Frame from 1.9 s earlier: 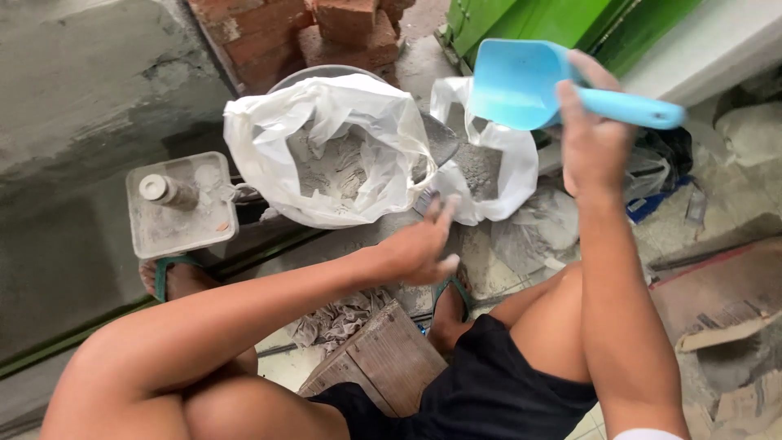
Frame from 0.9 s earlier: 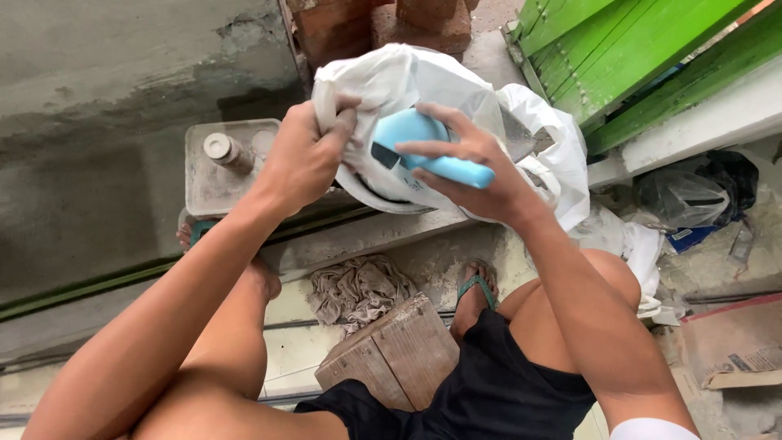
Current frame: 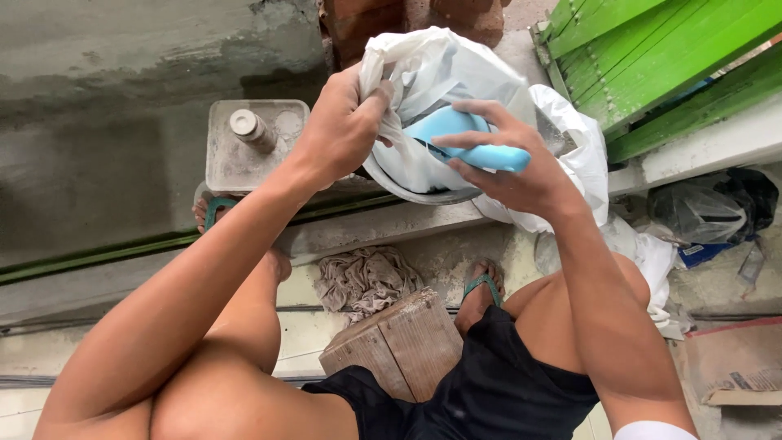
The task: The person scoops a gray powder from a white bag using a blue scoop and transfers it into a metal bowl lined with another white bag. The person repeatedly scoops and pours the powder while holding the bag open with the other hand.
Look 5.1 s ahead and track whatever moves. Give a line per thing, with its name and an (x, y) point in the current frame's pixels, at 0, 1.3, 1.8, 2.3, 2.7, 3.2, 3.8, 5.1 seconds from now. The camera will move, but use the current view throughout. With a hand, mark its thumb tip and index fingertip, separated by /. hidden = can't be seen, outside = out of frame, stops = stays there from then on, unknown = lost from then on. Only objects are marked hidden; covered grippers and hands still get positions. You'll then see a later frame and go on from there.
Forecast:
blue plastic scoop: (452, 134) (473, 125) (502, 105) (684, 123) (720, 163) (644, 179) (625, 102) (639, 199)
white plastic bag with knotted handle: (422, 98) (427, 103) (427, 127) (460, 105) stops
white plastic bag of gray powder: (568, 153) (568, 153) (568, 153) (568, 153) (568, 153) (648, 148) (638, 134) (585, 179)
left hand: (389, 82)/(393, 105) (406, 97)/(405, 121) (409, 95)/(415, 53) (551, 261)/(597, 215) (569, 240)/(592, 176) (563, 207)/(562, 176) (543, 205)/(553, 179) (522, 204)/(516, 194)
right hand: (454, 165)/(436, 148) (495, 117)/(493, 99) (555, 101)/(541, 79) (773, 146)/(744, 117) outside/(775, 155) (677, 178)/(681, 156) (612, 135)/(598, 120) (575, 151)/(593, 119)

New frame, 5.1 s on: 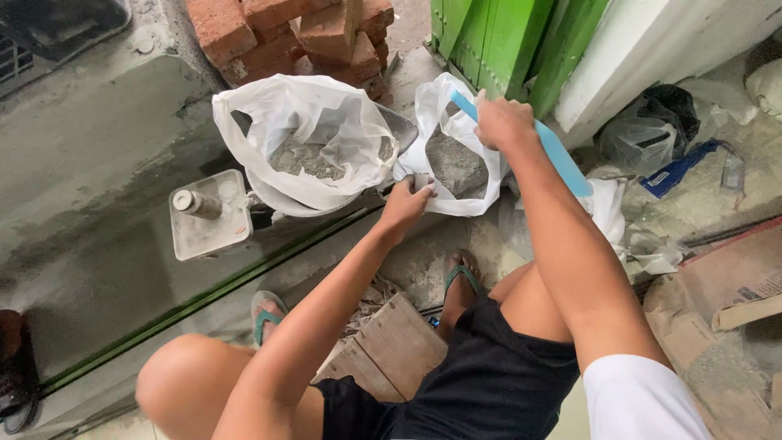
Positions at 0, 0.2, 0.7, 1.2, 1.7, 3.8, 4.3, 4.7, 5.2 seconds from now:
blue plastic scoop: (550, 149) (499, 152) (525, 107) (542, 94) (556, 104) (539, 89) (523, 95) (565, 146) (564, 151)
white plastic bag of gray powder: (455, 149) (451, 146) (456, 101) (472, 101) (479, 87) (452, 77) (439, 93) (474, 110) (453, 113)
left hand: (433, 188)/(432, 182) (437, 188)/(430, 185) (448, 133)/(449, 142) outside/(471, 4) (442, 14)/(426, 31) (351, 9)/(347, 16) (368, 37)/(362, 49) (456, 107)/(454, 79) (462, 172)/(455, 146)
right hand: (475, 127)/(482, 95) (478, 142)/(495, 106) (523, 59)/(516, 72) (552, 33)/(545, 54) (568, 48)/(562, 69) (549, 6)/(570, 58) (514, 27)/(540, 57) (531, 102)/(541, 110) (523, 127)/(529, 131)

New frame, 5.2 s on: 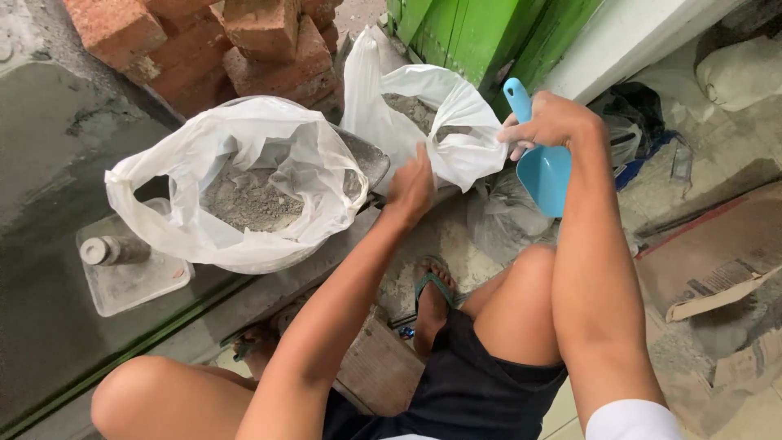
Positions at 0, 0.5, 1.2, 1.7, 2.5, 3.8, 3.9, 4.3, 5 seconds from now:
blue plastic scoop: (544, 169) (548, 159) (516, 163) (483, 91) (243, 189) (239, 187) (242, 186) (265, 192) (279, 188)
white plastic bag with knotted handle: (244, 183) (244, 183) (244, 183) (244, 183) (201, 225) (211, 212) (213, 205) (207, 195) (208, 186)
white plastic bag of gray powder: (422, 120) (433, 136) (347, 178) stops
left hand: (432, 181)/(423, 151) (403, 204)/(408, 216) (410, 259)/(408, 223) (163, 158)/(80, 105) (122, 186)/(155, 171) (194, 219)/(196, 244) (186, 225)/(204, 232) (191, 236)/(217, 224) (189, 231)/(206, 220)
right hand: (501, 142)/(506, 144) (514, 125)/(530, 137) (488, 92)/(506, 95) (583, 48)/(543, 14) (321, 216)/(306, 190) (253, 218)/(228, 195) (252, 210)/(227, 187) (265, 179)/(260, 151) (288, 165)/(292, 150)

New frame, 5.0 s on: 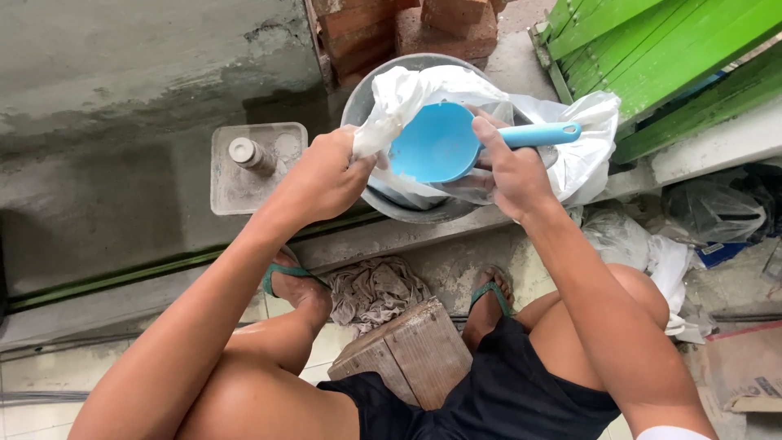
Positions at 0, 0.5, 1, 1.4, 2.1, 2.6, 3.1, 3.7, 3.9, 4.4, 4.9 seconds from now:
blue plastic scoop: (445, 142) (571, 115) (767, 162) (730, 157) (777, 140) (720, 146) (683, 157) (726, 164) (722, 160) (647, 146) (587, 143)
white plastic bag with knotted handle: (397, 116) (433, 133) stops
white plastic bag of gray powder: (577, 153) (577, 153) (577, 153) (619, 161) (590, 152) (590, 164) (569, 167) (600, 164) (612, 181) (617, 149) (591, 128)
left hand: (374, 151)/(376, 148) (417, 111)/(390, 72) (570, 257)/(536, 215) (562, 204)/(559, 172) (543, 198)/(548, 152) (582, 224)/(590, 222) (525, 205)/(517, 167) (548, 178)/(545, 189) (569, 141)/(562, 160) (534, 55)/(515, 56) (516, 69)/(496, 71)
right hand: (476, 121)/(466, 111) (674, 120)/(611, 111) outside outside/(771, 158) outside outside/(762, 152) (776, 150)/(731, 157) outside/(766, 160) outside/(768, 157) (691, 142)/(682, 129) (584, 146)/(599, 127)

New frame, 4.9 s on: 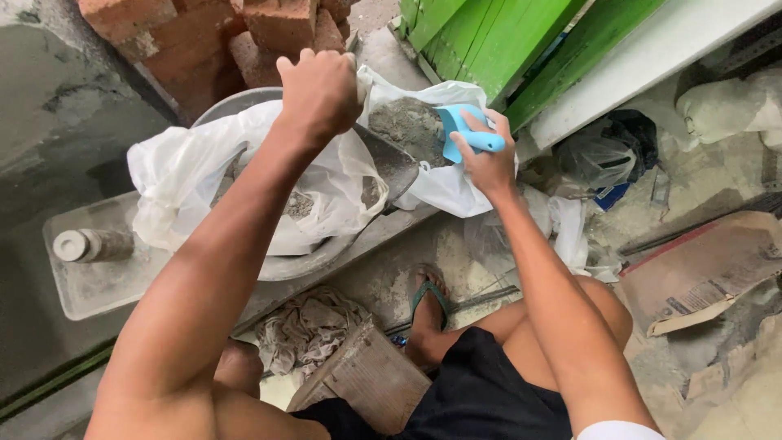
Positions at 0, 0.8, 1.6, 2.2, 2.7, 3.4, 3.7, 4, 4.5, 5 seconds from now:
blue plastic scoop: (459, 130) (433, 132) (505, 105) (470, 146) (298, 164) (302, 143) (307, 141) (316, 137) (299, 128) (492, 79)
white plastic bag with knotted handle: (232, 177) (232, 177) (232, 177) (232, 177) (222, 211) (256, 170) (267, 160) (254, 178) (278, 180) (278, 180)
white plastic bag of gray powder: (422, 137) (401, 125) (413, 165) (417, 259) stops
left hand: (360, 75)/(343, 80) (358, 72)/(346, 85) (370, 105)/(357, 86) (256, 172)/(217, 96) (183, 110)/(188, 130) (345, 244)/(336, 205) (362, 202)/(360, 190) (371, 212)/(371, 210) (343, 206)/(306, 185) (452, 297)/(450, 284)
right hand: (457, 133)/(467, 111) (449, 125)/(456, 121) (564, 110)/(545, 111) (571, 128)/(495, 117) (328, 147)/(325, 127) (317, 148)/(312, 103) (328, 141)/(321, 99) (337, 136)/(331, 93) (315, 150)/(307, 104) (591, 109)/(557, 64)

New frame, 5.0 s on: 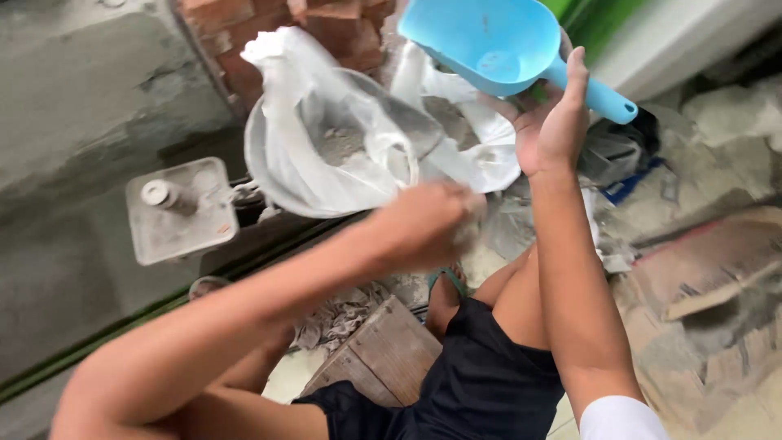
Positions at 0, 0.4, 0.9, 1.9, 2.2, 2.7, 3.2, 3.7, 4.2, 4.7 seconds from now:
blue plastic scoop: (501, 43) (516, 110) (468, 121) (465, 122) (499, 102) (525, 76) (415, 90) (396, 116) (368, 114) (499, 50)
white plastic bag with knotted handle: (336, 134) (336, 134) (336, 134) (336, 134) (336, 134) (336, 134) (336, 134) (318, 141) (310, 129) (313, 131)
white plastic bag of gray powder: (462, 128) (457, 117) (439, 116) (443, 128) (461, 142) stops
left hand: (470, 222)/(468, 213) (474, 175)/(449, 177) (440, 142)/(425, 141) (436, 180)/(432, 173) (472, 172)/(447, 169) (413, 105)/(404, 93) (290, 96)/(247, 72) (269, 77)/(283, 81) (252, 72)/(260, 73) (431, 195)/(428, 178)
right hand: (577, 54)/(551, 33) (539, 114)/(547, 92) (473, 133)/(471, 115) (494, 127)/(492, 125) (542, 111)/(538, 102) (604, 85)/(579, 71) (510, 71)/(480, 55) (447, 102)/(443, 82) (397, 133)/(391, 95) (567, 64)/(567, 36)

